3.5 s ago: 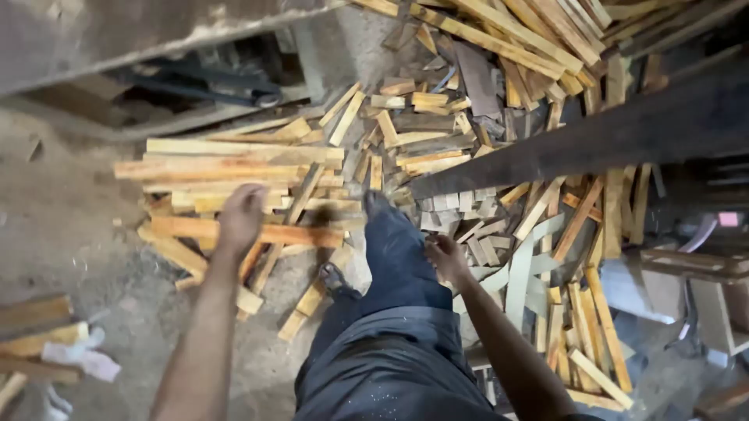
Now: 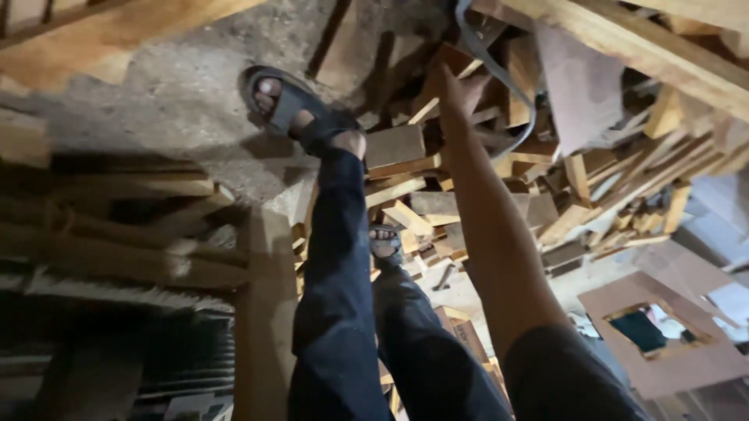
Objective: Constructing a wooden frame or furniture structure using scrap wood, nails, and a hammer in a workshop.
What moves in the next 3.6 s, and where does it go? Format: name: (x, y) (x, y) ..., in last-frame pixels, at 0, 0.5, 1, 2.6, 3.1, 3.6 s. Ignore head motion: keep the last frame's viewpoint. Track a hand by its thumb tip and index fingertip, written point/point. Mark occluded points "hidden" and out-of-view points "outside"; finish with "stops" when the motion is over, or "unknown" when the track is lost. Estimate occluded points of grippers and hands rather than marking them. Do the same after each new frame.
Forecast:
small triangular wood blocks: (447, 80) (377, 92) (354, 100) outside outside outside
right hand: (438, 62)/(489, 63) (378, 83)/(394, 65) (322, 143)/(368, 94) outside outside outside

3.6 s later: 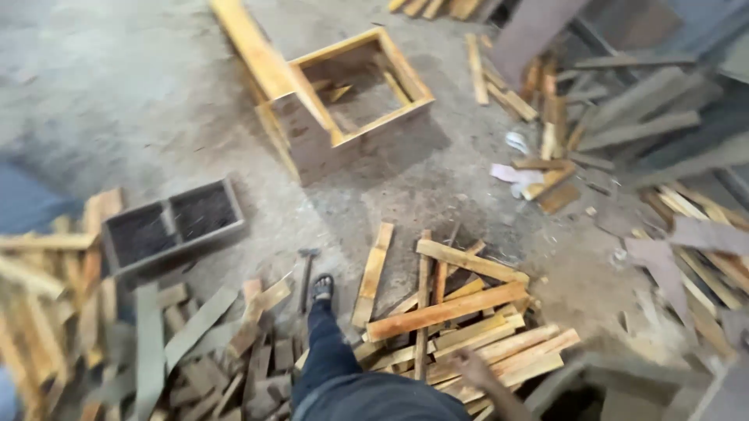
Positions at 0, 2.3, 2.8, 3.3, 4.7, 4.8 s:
short orange plank with a pale cut end: hidden hidden hidden (599, 54) (300, 92) (297, 94)
short plank with one orange and one tan end: hidden hidden hidden (571, 60) (453, 136) (446, 132)
right hand: (453, 352)/(451, 346) (514, 89)/(525, 85) unknown

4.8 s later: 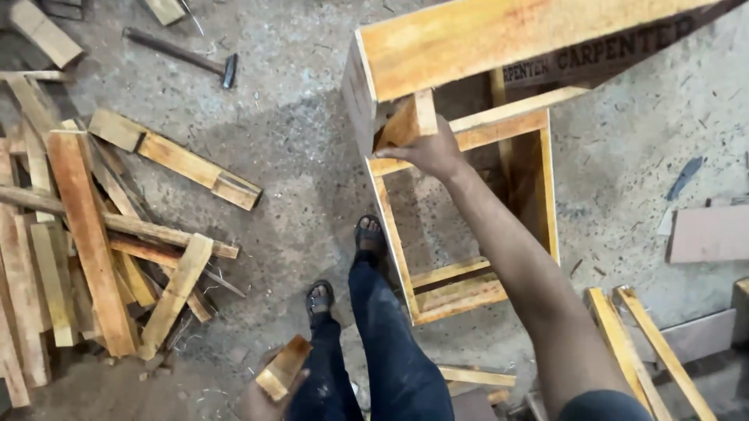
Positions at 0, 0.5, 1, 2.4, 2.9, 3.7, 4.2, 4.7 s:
short orange plank with a pale cut end: (407, 122) (403, 127) (413, 115) (404, 135) (314, 265) outside outside outside
short plank with one orange and one tan end: (283, 367) (327, 325) (425, 223) (638, 72) (498, 196) outside hidden outside
left hand: (302, 376)/(281, 351) (351, 334)/(329, 307) (467, 248)/(435, 230) (418, 150)/(382, 167) (299, 278)/(283, 292) outside unknown
right hand: (380, 157)/(397, 122) (377, 164)/(395, 117) (434, 271)/(445, 218) (651, 64)/(672, 59) (520, 198)/(526, 184) outside unknown

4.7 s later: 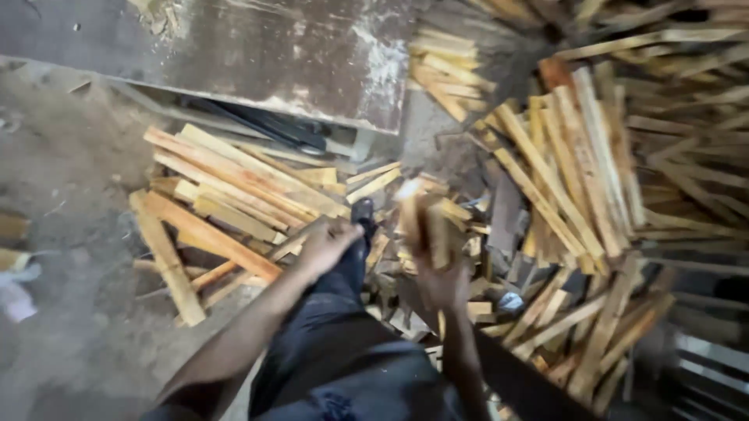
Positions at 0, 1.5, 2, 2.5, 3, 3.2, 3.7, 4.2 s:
short orange plank with a pale cut end: (412, 220) outside outside outside outside outside outside outside
short plank with one orange and one tan end: (437, 232) outside stops
left hand: (359, 231)/(354, 242) (416, 173)/(418, 188) (416, 147)/(417, 162) (428, 166)/(434, 178) (409, 155)/(416, 165) (415, 153)/(421, 165) (413, 160)/(418, 179) (413, 150)/(418, 161)
right hand: (410, 260)/(438, 239) outside outside outside outside outside outside outside

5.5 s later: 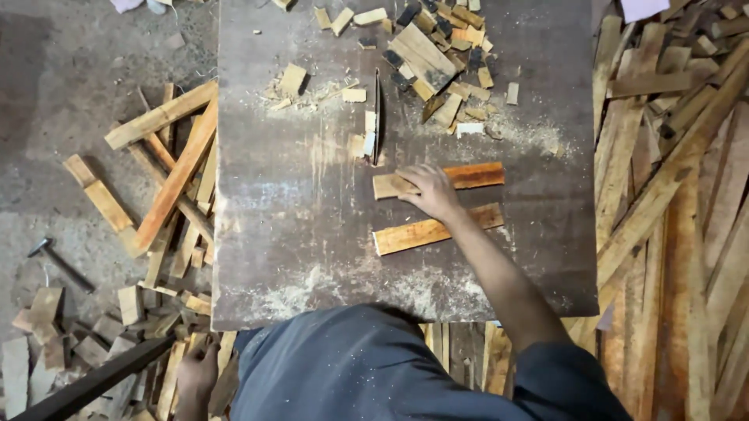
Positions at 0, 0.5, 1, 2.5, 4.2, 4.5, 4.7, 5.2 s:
short orange plank with a pale cut end: (438, 229) (438, 229) (438, 229) (438, 229) hidden hidden hidden outside
short plank with one orange and one tan end: (438, 180) (439, 170) (438, 169) (429, 216) hidden hidden hidden outside
left hand: (217, 342)/(215, 350) (218, 339)/(211, 348) (218, 343)/(211, 360) (179, 341)/(162, 344) (64, 352)/(79, 357) outside outside outside
right hand: (400, 200)/(399, 168) (399, 187)/(400, 161) (397, 180)/(398, 155) (497, 359)/(484, 346) unknown

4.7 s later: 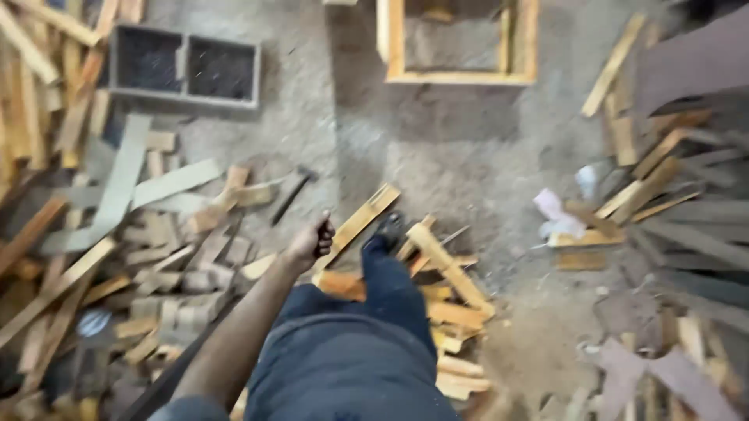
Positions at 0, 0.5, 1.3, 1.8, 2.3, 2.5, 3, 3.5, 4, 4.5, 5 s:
short orange plank with a pale cut end: hidden (505, 62) hidden hidden hidden hidden hidden hidden hidden outside outside
short plank with one orange and one tan end: hidden (496, 66) hidden hidden hidden hidden hidden (410, 32) (420, 27) outside outside
hammer: (290, 196) (290, 196) (290, 196) (312, 186) (334, 175) (349, 151) (436, 24) outside outside outside outside
left hand: (311, 210)/(318, 224) (341, 169)/(348, 176) (399, 194)/(403, 202) (333, 173)/(329, 180) (356, 156)/(356, 163) (371, 136)/(371, 142) (465, 53)/(465, 61) (437, 11)/(447, 21) (437, 25)/(420, 30) outside outside
right hand: (468, 369)/(475, 356) (490, 37)/(505, 34) (371, 21)/(370, 18) outside outside outside (459, 7)/outside outside outside outside outside

